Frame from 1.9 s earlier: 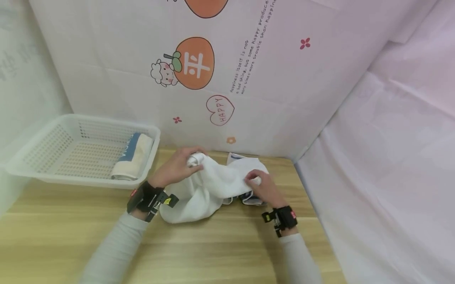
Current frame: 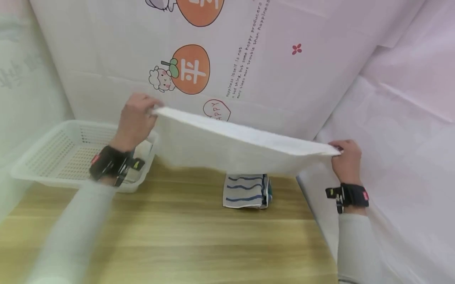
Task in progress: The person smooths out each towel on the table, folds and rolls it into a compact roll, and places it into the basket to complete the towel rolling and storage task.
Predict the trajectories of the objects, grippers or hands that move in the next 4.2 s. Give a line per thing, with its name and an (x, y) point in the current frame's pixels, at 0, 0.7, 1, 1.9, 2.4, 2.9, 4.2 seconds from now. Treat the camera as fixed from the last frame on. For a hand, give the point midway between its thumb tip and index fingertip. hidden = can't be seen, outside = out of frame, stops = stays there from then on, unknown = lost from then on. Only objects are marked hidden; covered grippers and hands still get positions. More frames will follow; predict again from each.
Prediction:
plain white towel: (238, 148) (223, 199) (223, 199) (219, 203) (216, 202) (217, 200) (225, 199)
left hand: (164, 116) (160, 233) (175, 201) (175, 194) (174, 194) (175, 193) (180, 166)
right hand: (337, 152) (309, 238) (304, 210) (281, 175) (269, 166) unknown

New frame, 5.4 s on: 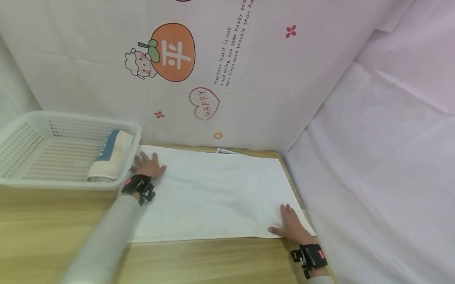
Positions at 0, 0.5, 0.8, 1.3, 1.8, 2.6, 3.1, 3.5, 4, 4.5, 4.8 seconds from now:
plain white towel: (212, 196) (214, 197) (211, 197) (208, 198) (213, 195) (211, 203) (212, 208) stops
left hand: (164, 160) (164, 151) (163, 151) (166, 150) (167, 143) (145, 173) (138, 218) (132, 231) (130, 235) (154, 210) (157, 202)
right hand: (281, 216) (275, 169) (267, 158) (266, 162) (283, 164) (298, 190) (303, 219) (308, 229) (310, 238) (301, 212) (300, 206)

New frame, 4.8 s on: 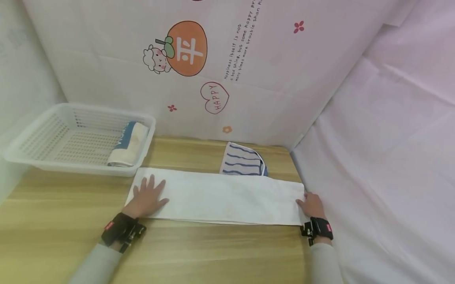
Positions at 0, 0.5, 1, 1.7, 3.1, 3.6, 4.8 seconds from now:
plain white towel: (220, 199) (224, 191) (225, 191) (234, 188) (210, 185) (197, 185) (192, 183)
left hand: (170, 190) (177, 180) (176, 181) (185, 177) (210, 183) (167, 165) (155, 179)
right hand: (306, 199) (309, 194) (311, 196) (327, 178) (216, 184) (221, 189) (230, 172)

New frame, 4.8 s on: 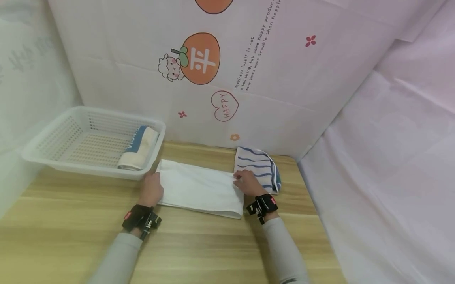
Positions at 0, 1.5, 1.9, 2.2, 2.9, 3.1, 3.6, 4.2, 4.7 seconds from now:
plain white towel: (199, 189) (198, 187) (199, 189) (200, 191) (204, 182) (204, 181) (201, 178) stops
left hand: (163, 183) (180, 179) (183, 186) (190, 186) (206, 167) (204, 173) (199, 211) (198, 203) (198, 202)
right hand: (237, 179) (223, 193) (226, 194) (224, 203) (210, 221) (210, 220) (210, 217) (208, 206) (208, 206)

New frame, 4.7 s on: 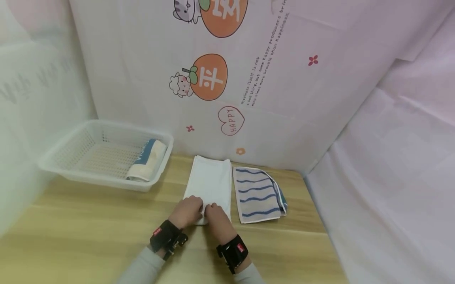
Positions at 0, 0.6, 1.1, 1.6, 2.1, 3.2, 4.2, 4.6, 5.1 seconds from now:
plain white towel: (210, 187) (210, 188) (210, 188) (211, 193) (206, 193) (208, 197) (208, 201) (209, 207) (209, 207)
left hand: (203, 213) (203, 210) (205, 207) (209, 211) (208, 211) (211, 207) (213, 203) (212, 210) (212, 208)
right hand: (213, 217) (214, 210) (217, 212) (218, 209) (221, 212) (219, 215) (219, 211) (216, 207) (216, 208)

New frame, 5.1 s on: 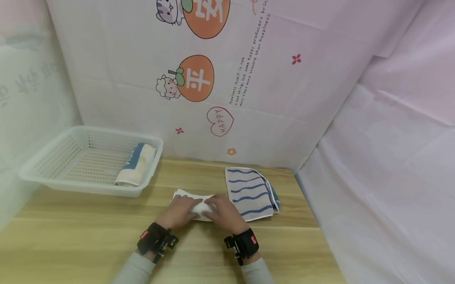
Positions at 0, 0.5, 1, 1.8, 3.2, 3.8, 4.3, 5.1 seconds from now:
plain white towel: (201, 208) (201, 212) (202, 208) (202, 211) (113, 141) (118, 152) (116, 155) (111, 160)
left hand: (205, 209) (201, 209) (204, 202) (201, 212) (115, 147) (124, 162) (150, 134) (203, 179)
right hand: (208, 209) (208, 207) (209, 208) (209, 213) (146, 170) (148, 172) (168, 170) (232, 200)

